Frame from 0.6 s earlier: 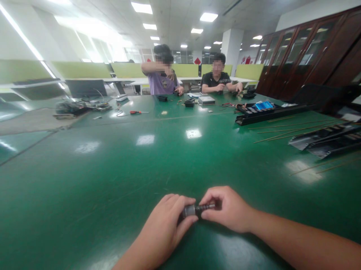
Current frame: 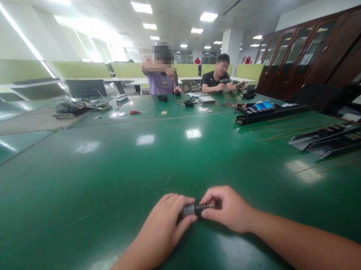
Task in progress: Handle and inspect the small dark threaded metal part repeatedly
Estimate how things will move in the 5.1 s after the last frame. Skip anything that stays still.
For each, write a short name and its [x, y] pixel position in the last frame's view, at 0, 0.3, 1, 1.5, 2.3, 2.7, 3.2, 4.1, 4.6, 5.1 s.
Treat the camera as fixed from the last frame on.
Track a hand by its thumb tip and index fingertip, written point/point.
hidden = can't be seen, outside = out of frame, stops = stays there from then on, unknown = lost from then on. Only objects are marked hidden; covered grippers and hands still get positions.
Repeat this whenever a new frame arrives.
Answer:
dark metal shaft with silver collar: [192, 209] [191, 209] [190, 208] [189, 207] [187, 206] [186, 205] [185, 204] hidden hidden hidden
small dark coil spring: [205, 206] [205, 206] [206, 205] [206, 204] [208, 202] [208, 201] [209, 200] [207, 199] [203, 203] [199, 205]
left hand: [192, 217]/[194, 206] [191, 217]/[193, 206] [190, 215]/[192, 204] [189, 216]/[191, 204] [187, 213]/[189, 202] [186, 213]/[188, 202] [184, 211]/[187, 201] unknown
right hand: [203, 215]/[201, 211] [203, 214]/[202, 211] [203, 214]/[202, 210] [202, 216]/[203, 209] [203, 211]/[204, 207] [203, 209]/[204, 205] [203, 208]/[205, 204] [202, 207]/[205, 201] [199, 213]/[202, 205] [199, 208]/[198, 210]

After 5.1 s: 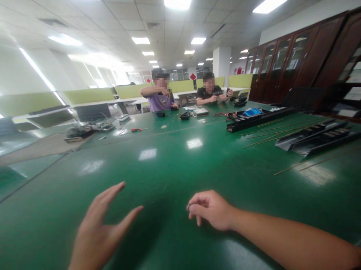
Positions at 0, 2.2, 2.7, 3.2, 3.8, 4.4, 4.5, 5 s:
right hand: [187, 209]/[188, 213] [187, 230]/[184, 223] [187, 232]/[183, 223] [190, 217]/[186, 207] [195, 228]/[186, 196] [193, 231]/[190, 213] [192, 232]/[189, 214] [191, 231]/[189, 217]

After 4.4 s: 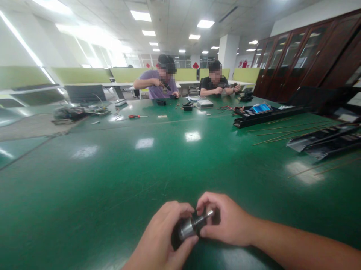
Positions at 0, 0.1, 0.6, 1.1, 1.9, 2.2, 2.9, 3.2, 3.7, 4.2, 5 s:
dark metal shaft with silver collar: [191, 227] [191, 227] [193, 224] [193, 223] [192, 222] [192, 222] [192, 222] [191, 222] [190, 221] [189, 220] [186, 217]
small dark coil spring: [200, 221] [201, 221] [205, 220] [205, 219] [205, 218] [205, 217] [205, 218] [206, 218] [205, 216] [206, 216] [206, 213]
left hand: [189, 236]/[193, 215] [188, 234]/[193, 215] [188, 232]/[195, 216] [192, 231]/[197, 220] [191, 228]/[195, 218] [190, 228]/[195, 217] [190, 229]/[194, 218] [189, 227]/[194, 216] [188, 227]/[193, 216] [188, 226]/[193, 214] [185, 226]/[188, 211]
right hand: [202, 238]/[198, 216] [201, 240]/[197, 217] [200, 238]/[197, 221] [201, 232]/[200, 223] [201, 229]/[201, 223] [202, 229]/[202, 223] [201, 232]/[203, 223] [202, 229]/[204, 222] [202, 228]/[204, 221] [202, 227]/[205, 220] [202, 224]/[204, 218]

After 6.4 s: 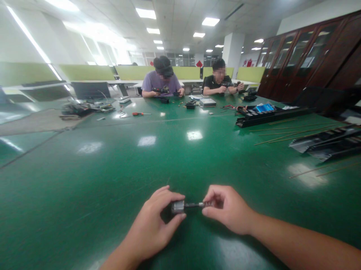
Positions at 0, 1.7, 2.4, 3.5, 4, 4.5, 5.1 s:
small dark coil spring: [208, 204] [198, 205] hidden hidden hidden hidden hidden
left hand: [181, 214]/[184, 201] [146, 197]/[137, 178] unknown
right hand: [204, 212]/[206, 208] [197, 211]/[196, 210] [200, 213]/[194, 215] [197, 226]/[194, 222] [197, 230]/[194, 223] [202, 203]/[199, 191] [207, 210]/[199, 191]

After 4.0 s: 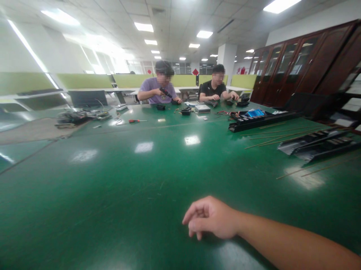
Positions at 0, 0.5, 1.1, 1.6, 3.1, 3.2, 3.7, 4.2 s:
small dark coil spring: hidden hidden [189, 206] [194, 209] stops
right hand: [186, 232]/[185, 226] [193, 206]/[191, 195] [198, 213]/[190, 195] [196, 220]/[190, 207] [193, 217]/[189, 212] stops

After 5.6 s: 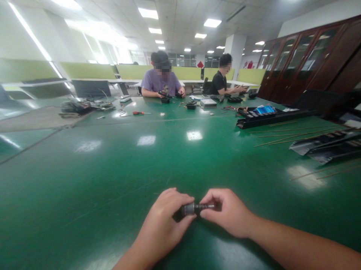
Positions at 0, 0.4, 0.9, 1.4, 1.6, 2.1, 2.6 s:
dark metal shaft with silver collar: [192, 208] [190, 207] [187, 205] [185, 204] stops
small dark coil spring: [205, 206] [205, 205] [206, 203] [207, 201] stops
left hand: [191, 212]/[195, 203] [189, 210]/[193, 201] [187, 209]/[191, 200] [186, 208]/[189, 198] [185, 208]/[189, 199] [183, 207]/[186, 197] [183, 207]/[186, 197]
right hand: [202, 214]/[201, 210] [202, 213]/[202, 209] [201, 210]/[202, 208] [202, 208]/[204, 207] [202, 208]/[204, 206] stops

